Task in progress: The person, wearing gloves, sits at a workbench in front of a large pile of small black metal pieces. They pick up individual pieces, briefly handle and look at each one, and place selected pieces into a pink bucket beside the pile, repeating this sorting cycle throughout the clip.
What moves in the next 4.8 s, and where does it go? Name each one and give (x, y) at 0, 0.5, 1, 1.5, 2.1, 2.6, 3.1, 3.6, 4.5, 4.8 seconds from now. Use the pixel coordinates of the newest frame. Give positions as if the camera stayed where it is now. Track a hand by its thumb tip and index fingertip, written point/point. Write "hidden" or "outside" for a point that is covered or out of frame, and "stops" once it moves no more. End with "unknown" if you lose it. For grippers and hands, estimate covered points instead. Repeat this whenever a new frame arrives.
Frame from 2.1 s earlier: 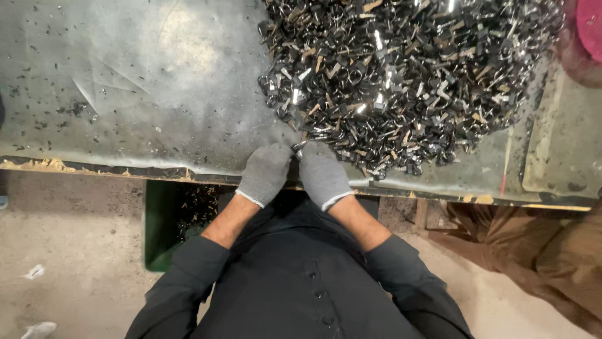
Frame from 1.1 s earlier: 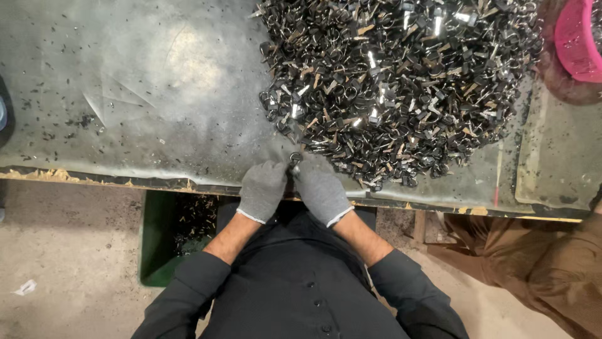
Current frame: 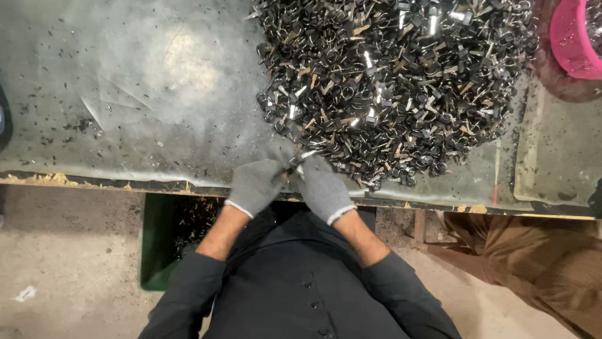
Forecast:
black-headed keys on a ring: hidden (298, 150) (291, 164) (297, 161) (299, 155) (292, 156) (295, 152) (296, 167) hidden hidden
left hand: (282, 178)/(273, 175) (304, 150)/(301, 142) (285, 169)/(287, 161) (290, 169)/(295, 161) (287, 169)/(291, 158) (288, 168)/(290, 165) (285, 170)/(293, 159) (286, 172)/(284, 171) (286, 159)/(287, 149) (286, 170)/(283, 159)
right hand: (298, 182)/(310, 171) (301, 188)/(307, 161) (300, 184)/(304, 161) (307, 182)/(311, 172) (303, 183)/(308, 169) (304, 177)/(307, 168) (297, 177)/(302, 168) (301, 182)/(305, 173) (290, 196)/(293, 179) (304, 176)/(304, 150)

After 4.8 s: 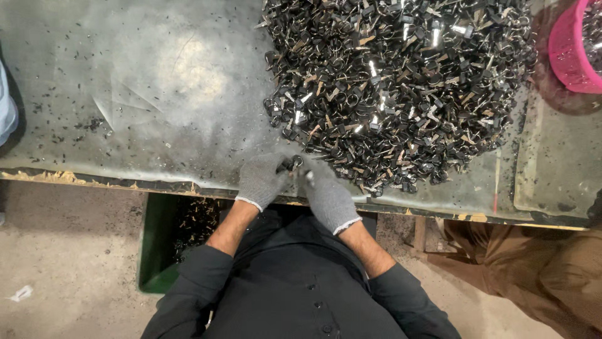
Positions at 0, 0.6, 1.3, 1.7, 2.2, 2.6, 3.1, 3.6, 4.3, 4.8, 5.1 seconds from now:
black-headed keys on a ring: (292, 164) (299, 166) (300, 164) (295, 166) (297, 166) (294, 165) (295, 166) (301, 173) hidden hidden hidden
left hand: (289, 174)/(287, 163) (293, 173)/(293, 169) (292, 173)/(293, 169) (293, 175)/(289, 160) (289, 175)/(291, 168) (291, 174)/(294, 156) (289, 175)/(290, 162) (290, 182)/(289, 181) (247, 181)/(244, 183) (290, 169)/(302, 159) (293, 190)/(303, 177)
right hand: (307, 181)/(307, 155) (303, 188)/(303, 155) (308, 178)/(308, 158) (303, 179)/(307, 151) (302, 183)/(305, 155) (302, 179)/(305, 170) (303, 171)/(306, 163) (308, 188)/(314, 183) (306, 192)/(310, 179) (310, 192)/(314, 173) (303, 208)/(306, 174)

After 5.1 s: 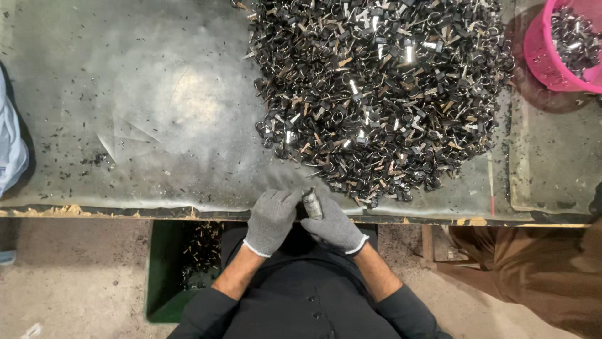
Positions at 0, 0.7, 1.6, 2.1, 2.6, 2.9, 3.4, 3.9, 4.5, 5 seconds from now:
left hand: (291, 207)/(300, 194) (290, 192)/(283, 172) (294, 189)/(289, 180) (290, 192)/(287, 188) (286, 194)/(293, 181) (285, 191)/(288, 181) (287, 199)/(285, 201) (287, 193)/(295, 181) (290, 190)/(292, 181) (287, 187)/(290, 182)
right hand: (303, 225)/(304, 191) (310, 195)/(322, 194) (306, 197)/(309, 189) (302, 196)/(304, 177) (309, 202)/(311, 189) (303, 197)/(306, 179) (301, 205)/(308, 192) (307, 210)/(311, 189) (306, 201)/(310, 188) (305, 193)/(310, 184)

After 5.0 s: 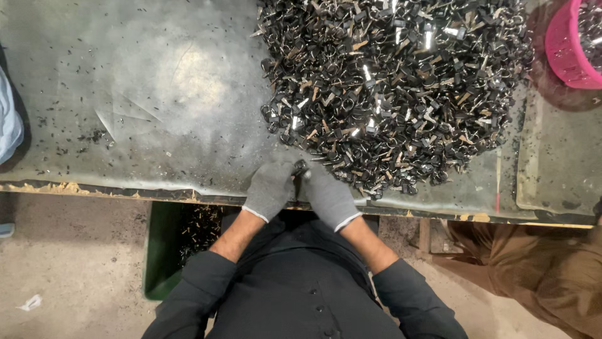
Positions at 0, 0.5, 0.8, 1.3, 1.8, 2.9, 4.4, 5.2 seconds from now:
black-headed keys on a ring: (287, 138) (287, 138) (287, 138) (287, 138) hidden (302, 164) (296, 175) (300, 171)
left hand: (289, 173)/(292, 168) (288, 177)/(298, 163) (291, 178)/(287, 178) (293, 184)/(289, 184) (272, 161)/(283, 154) (291, 171)/(290, 167) (289, 180)/(283, 182) (288, 182)/(285, 184)
right hand: (307, 180)/(312, 172) (306, 182)/(310, 177) (305, 186)/(313, 185) (302, 190)/(307, 170) (302, 187)/(312, 183) (299, 185)/(310, 175) (310, 189)/(311, 182) (303, 190)/(308, 183)

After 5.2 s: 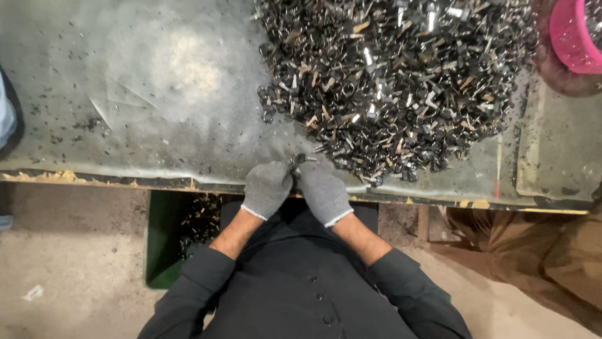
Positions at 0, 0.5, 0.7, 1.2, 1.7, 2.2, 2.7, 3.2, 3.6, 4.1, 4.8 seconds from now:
black-headed keys on a ring: hidden hidden (308, 161) (297, 151) (294, 153) (295, 153) (296, 159) (297, 158) (294, 150) (302, 160) (261, 185)
left hand: (287, 171)/(284, 173) (315, 160)/(305, 157) (310, 157)/(310, 149) (294, 164)/(291, 158) (293, 164)/(294, 157) (288, 166)/(291, 161) (290, 166)/(293, 163) (292, 169)/(293, 160) (288, 168)/(297, 157) (291, 175)/(285, 174) (243, 173)/(244, 173)
right hand: (303, 179)/(307, 172) (315, 186)/(317, 178) (313, 184)/(315, 162) (303, 170)/(309, 151) (303, 167)/(303, 138) (301, 172)/(311, 163) (308, 173)/(311, 156) (299, 168)/(303, 150) (306, 173)/(312, 159) (303, 184)/(310, 169) (300, 180)/(311, 169)

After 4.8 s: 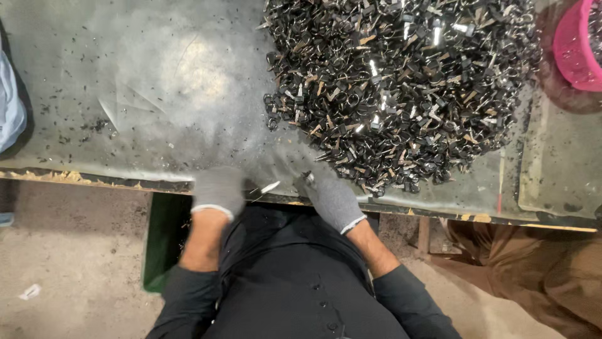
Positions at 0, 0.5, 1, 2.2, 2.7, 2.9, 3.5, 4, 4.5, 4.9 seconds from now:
black-headed keys on a ring: (273, 122) (308, 177) (306, 192) (306, 161) (301, 156) (302, 157) (304, 165) (299, 159) (301, 160) (302, 170)
left hand: (246, 178)/(247, 178) (301, 179)/(302, 165) (308, 195)/(308, 189) (296, 173)/(293, 166) (295, 171)/(295, 164) (297, 172)/(297, 159) (299, 169)/(300, 166) (295, 172)/(299, 159) (291, 171)/(295, 158) (294, 174)/(289, 171)
right hand: (302, 187)/(313, 176) (311, 190)/(319, 165) (316, 198)/(321, 195) (306, 180)/(312, 167) (309, 179)/(312, 166) (312, 179)/(318, 168) (314, 178)/(317, 165) (314, 179)/(312, 159) (301, 178)/(310, 152) (308, 185)/(316, 164)

